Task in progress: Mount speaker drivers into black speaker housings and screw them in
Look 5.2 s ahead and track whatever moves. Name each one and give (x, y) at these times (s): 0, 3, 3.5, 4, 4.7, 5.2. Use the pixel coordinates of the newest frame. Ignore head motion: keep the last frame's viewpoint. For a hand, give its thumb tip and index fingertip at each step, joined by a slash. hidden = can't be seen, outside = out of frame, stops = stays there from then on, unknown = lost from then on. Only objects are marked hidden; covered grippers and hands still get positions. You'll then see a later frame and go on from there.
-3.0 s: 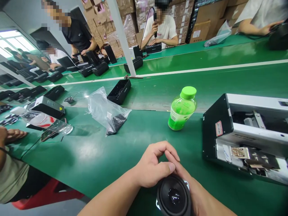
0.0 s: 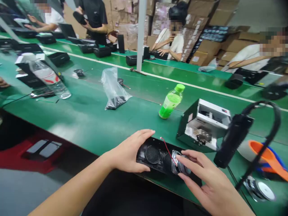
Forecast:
black speaker housing: (164, 159) (171, 160) (171, 160) (170, 158) (165, 159) (164, 161)
round speaker driver with red wire: (181, 164) (174, 160) stops
round speaker driver with red wire: (120, 82) (129, 149) (146, 183) (156, 151) (154, 154) (154, 155)
left hand: (148, 171)/(155, 133) (128, 168)/(136, 144) (142, 199)/(144, 167) (147, 153)/(156, 148) (145, 155)/(155, 150) (144, 155)/(157, 148)

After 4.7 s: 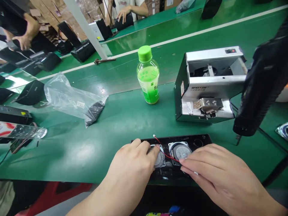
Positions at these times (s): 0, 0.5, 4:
black speaker housing: (171, 156) (170, 158) (182, 157)
black electric screwdriver: (263, 87) (263, 87) (239, 129)
left hand: (146, 161)/(155, 150) (145, 162)/(156, 146) (181, 157)/(181, 147)
right hand: (188, 166)/(182, 166) (189, 165)/(182, 166) (277, 131)/(243, 108)

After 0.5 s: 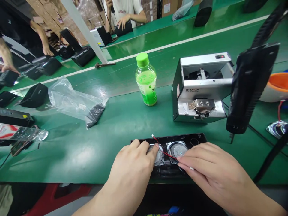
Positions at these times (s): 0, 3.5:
black speaker housing: (169, 156) (180, 155)
black electric screwdriver: (248, 89) (220, 122)
left hand: (145, 160)/(155, 145) (179, 155)/(179, 145)
right hand: (186, 162)/(180, 162) (251, 123)/(226, 105)

